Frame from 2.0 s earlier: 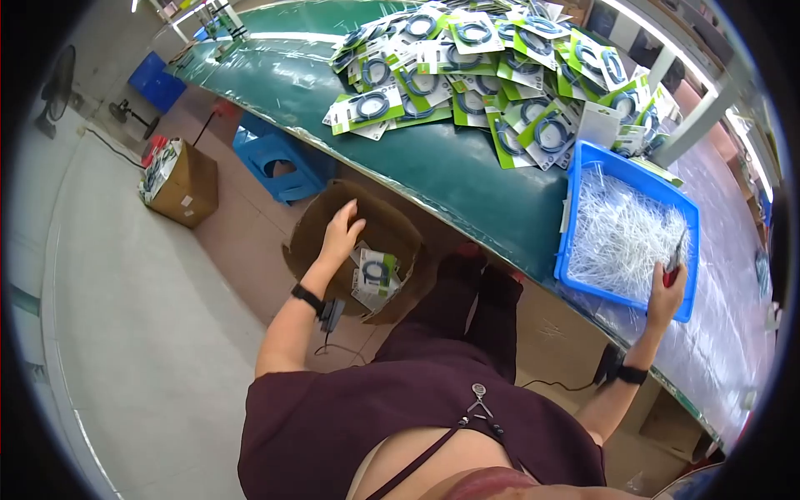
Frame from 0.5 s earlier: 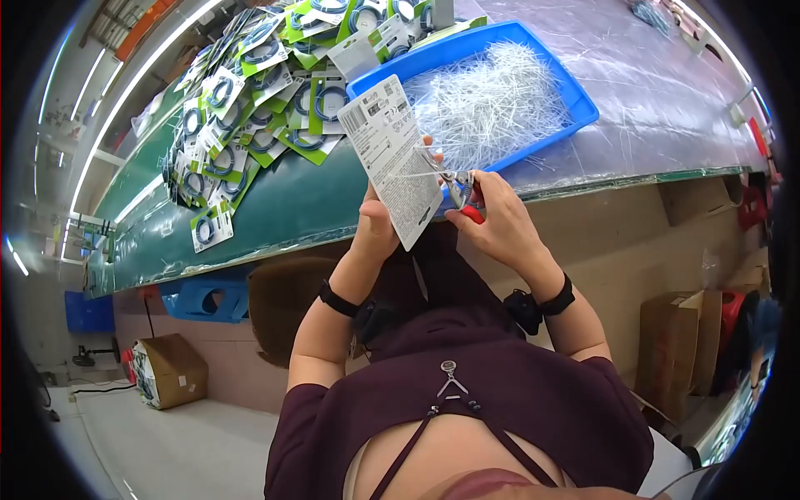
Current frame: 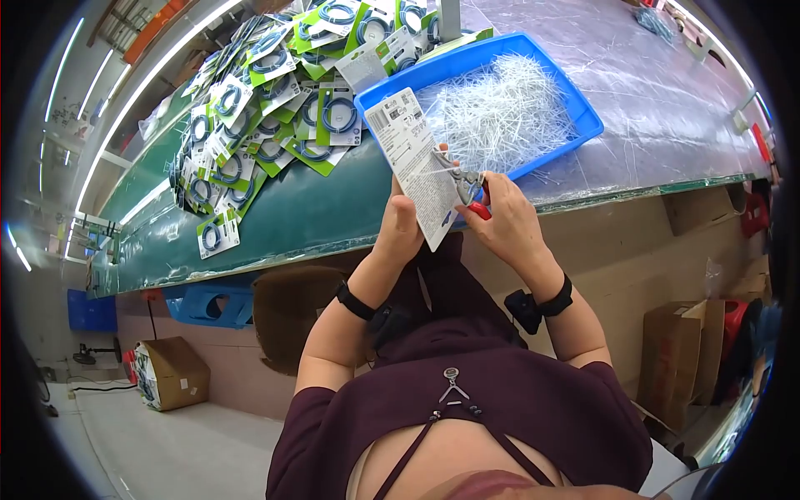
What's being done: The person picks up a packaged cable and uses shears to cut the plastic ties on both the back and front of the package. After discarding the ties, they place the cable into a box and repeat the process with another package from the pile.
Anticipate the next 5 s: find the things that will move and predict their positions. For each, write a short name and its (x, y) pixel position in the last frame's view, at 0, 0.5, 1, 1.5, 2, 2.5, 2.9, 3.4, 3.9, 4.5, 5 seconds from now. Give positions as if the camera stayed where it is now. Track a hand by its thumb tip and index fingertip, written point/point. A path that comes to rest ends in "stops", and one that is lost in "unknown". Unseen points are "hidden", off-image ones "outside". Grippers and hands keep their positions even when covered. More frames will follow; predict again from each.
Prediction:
red-handled shears: (468, 187) (479, 162) (473, 162) (472, 163) (468, 163) (469, 187) (468, 186) (486, 175) (472, 160) (492, 155) (498, 128)
blue cable on green-white card: (414, 162) (434, 149) (442, 159) (441, 160) (442, 158) (430, 147) (433, 147) (422, 143) (424, 141) (425, 138) (439, 145)
left hand: (394, 200)/(430, 143) (419, 163)/(437, 131) (427, 175)/(445, 139) (420, 179)/(459, 146) (429, 167)/(447, 141) (413, 171)/(438, 128) (418, 166)/(424, 125) (419, 155)/(413, 133) (427, 167)/(417, 141) (412, 162)/(413, 132) (432, 172)/(427, 142)
right hand: (463, 206)/(484, 182) (467, 180)/(490, 166) (458, 183)/(478, 157) (457, 183)/(474, 157) (461, 182)/(479, 163) (465, 209)/(484, 172) (462, 210)/(473, 182) (467, 194)/(475, 176) (465, 186)/(493, 146) (498, 180)/(510, 137) (476, 159)/(484, 140)

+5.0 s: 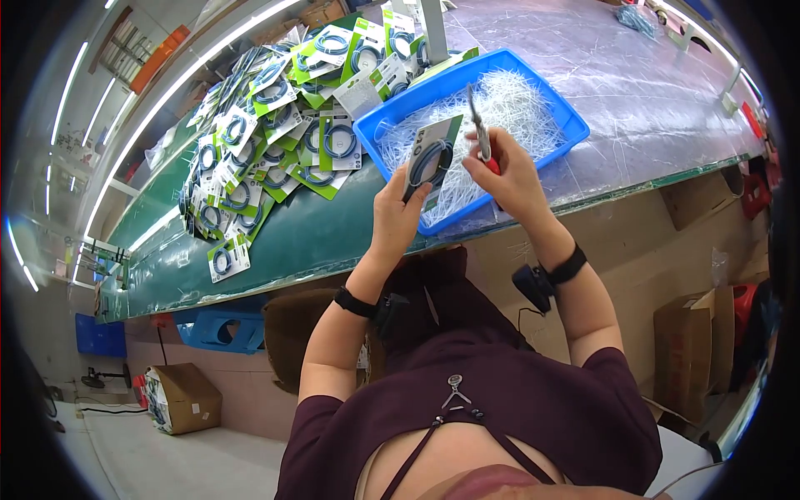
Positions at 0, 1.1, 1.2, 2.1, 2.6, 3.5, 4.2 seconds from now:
red-handled shears: (482, 141) (344, 176) (336, 178) (375, 174) (383, 175) (473, 124) (446, 231)
blue cable on green-white card: (430, 161) (317, 225) (307, 227) (336, 230) (351, 255) (442, 189) (429, 159)
left hand: (427, 188)/(420, 160) (328, 246)/(319, 229) (318, 248)/(308, 232) (299, 235)/(281, 210) (321, 236)/(321, 229) (393, 167)/(395, 159) (393, 174)/(394, 165)
right hand: (465, 172)/(472, 154) (342, 193)/(334, 167) (333, 192)/(324, 167) (352, 202)/(354, 173) (361, 212)/(360, 184) (443, 153)/(447, 127) (476, 200)/(421, 267)

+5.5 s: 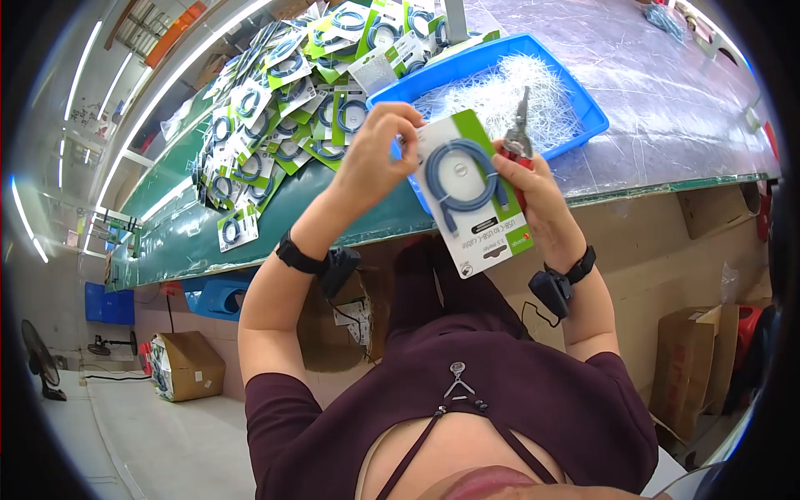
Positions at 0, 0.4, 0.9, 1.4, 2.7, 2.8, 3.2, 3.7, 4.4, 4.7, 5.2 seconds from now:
red-handled shears: (519, 137) (577, 200) (403, 227) (394, 298) (417, 297) (414, 296) (411, 269) (473, 177) (484, 162) (475, 155) (474, 164)
blue cable on green-white card: (469, 187) (543, 206) (350, 299) (343, 323) stops
blue cable on green-white card: (236, 230) (236, 230) (236, 230) (233, 231) (243, 254) (241, 255) (277, 226) (392, 141) (429, 128) (433, 122) (442, 130)
left hand: (412, 141)/(409, 131) (442, 104)/(441, 90) (319, 327)/(306, 310) (242, 255)/(221, 241) (259, 277)/(240, 255) (255, 282)/(237, 261) (251, 248)/(256, 229) (347, 197)/(356, 144) (416, 155)/(404, 120) (411, 145)/(406, 116) (427, 149)/(421, 122)
right hand: (501, 160)/(493, 149) (563, 194)/(558, 181) (405, 243)/(387, 218) (397, 300)/(397, 307) (425, 303)/(408, 306) (420, 303)/(404, 307) (413, 295)/(405, 254) (469, 206)/(489, 159) (480, 183)/(497, 157) (472, 179)/(494, 147) (469, 183)/(489, 157)

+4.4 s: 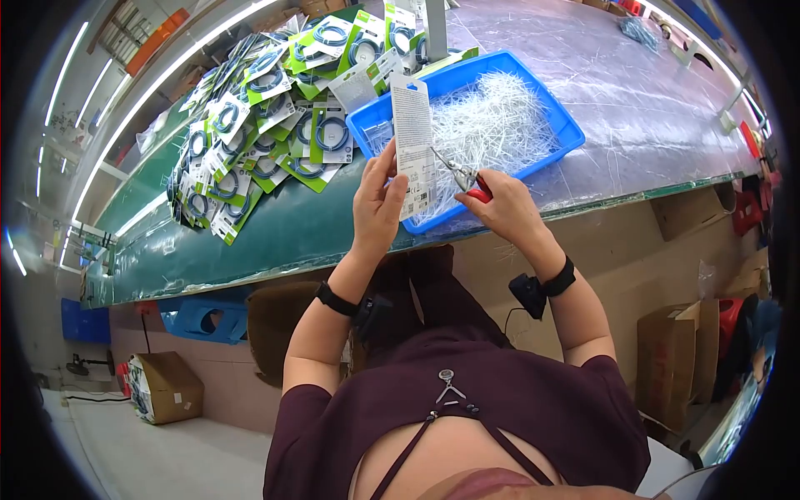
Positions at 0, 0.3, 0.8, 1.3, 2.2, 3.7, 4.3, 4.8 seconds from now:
red-handled shears: (466, 181) (459, 174) (457, 183) (463, 198) (505, 154) (476, 190) (435, 169) (486, 151)
blue cable on green-white card: (412, 147) (416, 141) (424, 150) (413, 138) (448, 164) (384, 147) (360, 150) (281, 343)
left hand: (402, 176)/(389, 140) (397, 166)/(391, 136) (413, 169)/(405, 142) (399, 157)/(393, 131) (441, 204)/(424, 167) (404, 193)/(391, 164) (369, 204)/(360, 179) (264, 330)/(251, 322)
right hand: (463, 201)/(479, 176) (455, 199)/(477, 167) (452, 202)/(471, 176) (462, 218)/(480, 185) (476, 168)/(467, 159) (456, 214)/(466, 188) (412, 184)/(417, 169) (467, 159)/(471, 143)

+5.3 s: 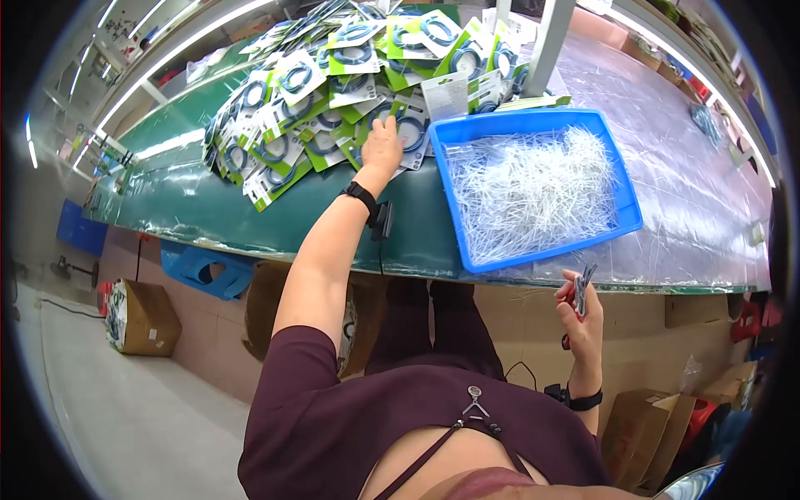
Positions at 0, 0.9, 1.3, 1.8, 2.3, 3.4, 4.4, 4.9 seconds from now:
red-handled shears: (580, 295) (531, 251) (537, 249) (541, 263) (535, 267) (533, 267) (553, 265) (529, 268)
blue cable on green-white card: (406, 132) (476, 203) (502, 216) (492, 185) (509, 195) (515, 198) (527, 212) (520, 203)
left hand: (399, 138)/(389, 117) (484, 207)/(496, 188) (514, 226)/(521, 204) (505, 201)/(508, 176) (519, 217)/(521, 184) (514, 214)/(514, 182) (491, 202)/(487, 191) (483, 210)/(462, 169)
right hand: (562, 302)/(567, 271) (519, 272)/(547, 239) (527, 268)/(551, 240) (528, 277)/(546, 254) (522, 284)/(538, 264) (519, 285)/(535, 254) (540, 280)/(568, 255) (523, 284)/(556, 252)

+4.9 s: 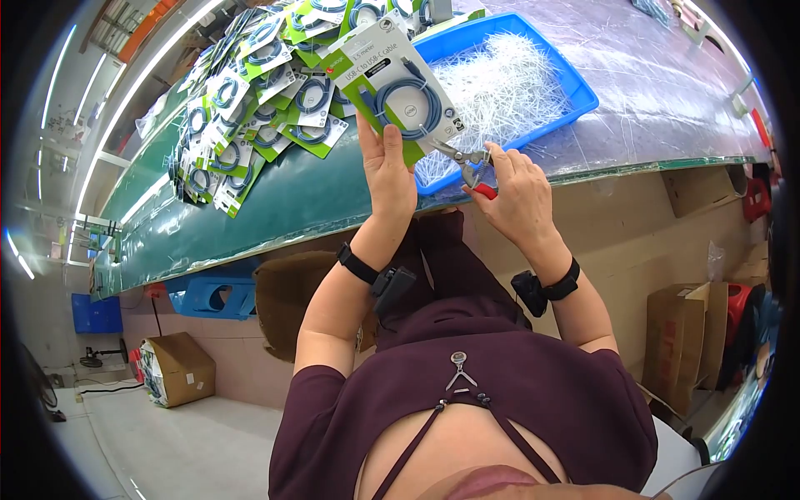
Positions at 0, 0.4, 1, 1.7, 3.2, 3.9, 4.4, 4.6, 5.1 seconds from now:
red-handled shears: (471, 167) (472, 164) (473, 158) (461, 132) (534, 162) (473, 160) (484, 156) (485, 153) (485, 161)
blue cable on green-white card: (395, 92) (377, 93) (394, 97) (371, 121) (312, 307) hidden hidden hidden hidden
blue cable on green-white card: (314, 134) (314, 134) (314, 134) (314, 134) (290, 166) (395, 137) (418, 130) (423, 129) (401, 116)
left hand: (394, 125)/(366, 99) (404, 134)/(385, 109) (414, 141)/(385, 114) (416, 154)/(400, 126) (282, 174)/(282, 175) (403, 124)/(420, 101) (443, 134)/(441, 102) (451, 134)/(446, 102) (424, 120)/(419, 95)

